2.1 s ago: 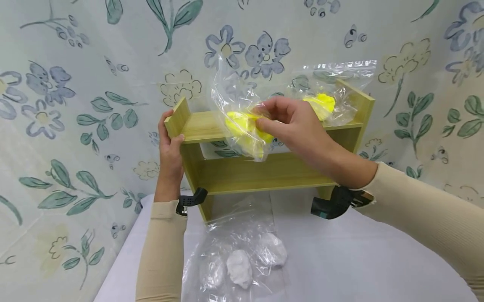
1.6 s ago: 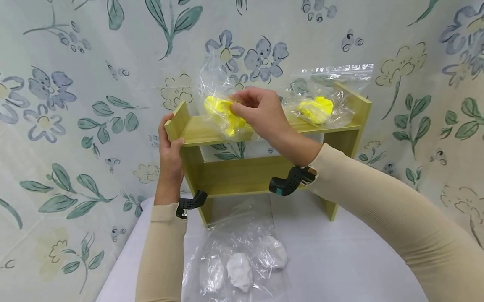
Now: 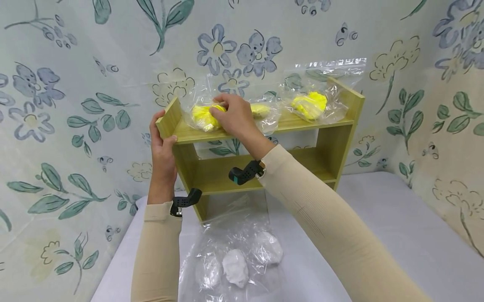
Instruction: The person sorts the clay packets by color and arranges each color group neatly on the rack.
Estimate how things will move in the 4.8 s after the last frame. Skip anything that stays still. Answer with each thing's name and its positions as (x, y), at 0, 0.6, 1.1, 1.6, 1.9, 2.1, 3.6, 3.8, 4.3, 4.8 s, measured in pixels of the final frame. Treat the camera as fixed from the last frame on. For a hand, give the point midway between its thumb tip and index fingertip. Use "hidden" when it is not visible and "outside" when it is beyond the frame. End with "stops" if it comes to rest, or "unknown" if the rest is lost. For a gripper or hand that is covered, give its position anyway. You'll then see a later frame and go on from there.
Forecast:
right hand: (215, 105) (214, 102) (212, 99) (209, 99) (206, 100) (204, 104) (214, 163) (226, 177) (252, 193) (271, 208)

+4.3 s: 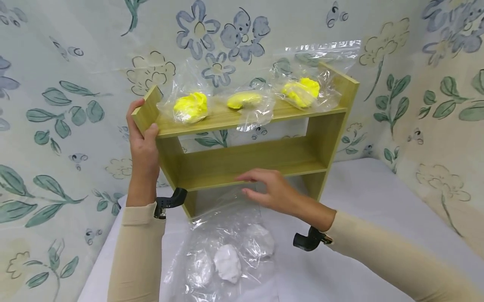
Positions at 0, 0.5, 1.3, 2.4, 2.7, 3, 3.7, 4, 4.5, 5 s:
white clay packet: (259, 241) (259, 241) (259, 240) (269, 238) (269, 238) (270, 235) (277, 221) (279, 217) (281, 216) (288, 207)
right hand: (243, 187) (263, 200) (269, 229) (275, 228) (275, 228) (276, 225) (285, 211) (288, 207) (290, 206) (299, 198)

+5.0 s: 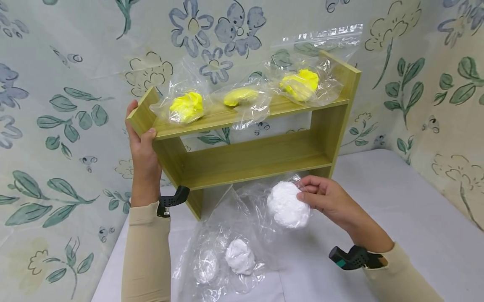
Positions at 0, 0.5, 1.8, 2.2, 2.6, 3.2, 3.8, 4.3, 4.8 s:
white clay packet: (288, 205) (300, 191) (289, 150) (287, 147) (288, 145) (289, 146) (292, 145) stops
right hand: (302, 195) (317, 183) (307, 140) (303, 137) (304, 136) (307, 138) (308, 139) (311, 142) (313, 156)

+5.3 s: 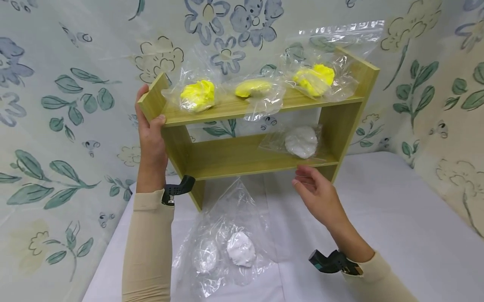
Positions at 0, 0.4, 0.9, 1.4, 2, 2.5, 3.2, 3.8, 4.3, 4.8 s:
white clay packet: (240, 249) (240, 249) (240, 249) (241, 250) (243, 254) (248, 244) (253, 234) (266, 211) (271, 182) (268, 154)
right hand: (298, 175) (277, 196) (257, 223) (250, 240) (253, 245) (259, 236) (265, 227) (281, 205) (287, 178) (284, 146)

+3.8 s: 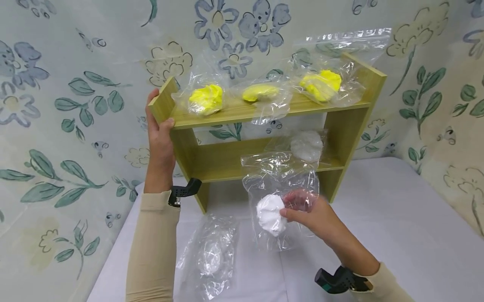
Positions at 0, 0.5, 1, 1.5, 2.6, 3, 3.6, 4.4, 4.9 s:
white clay packet: (271, 214) (277, 186) (274, 157) (274, 146) (273, 152) stops
right hand: (287, 208) (293, 182) (290, 150) (288, 137) (290, 145) (295, 140) (309, 130) (264, 175) (236, 209)

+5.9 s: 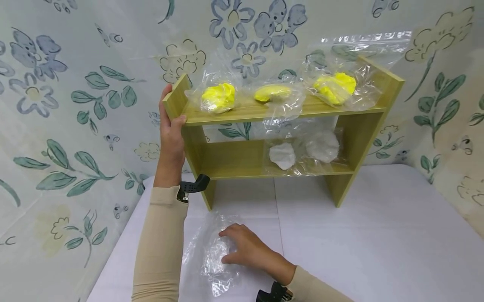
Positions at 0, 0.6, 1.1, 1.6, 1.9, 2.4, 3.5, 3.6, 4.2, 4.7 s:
white clay packet: (217, 255) (228, 248) (248, 241) (253, 238) (253, 238) (253, 245) (257, 234) (257, 230) (249, 242) (257, 208)
right hand: (225, 249) (243, 241) (262, 227) (258, 220) (267, 221) (261, 229) (255, 214) (256, 208) (251, 215) (260, 190)

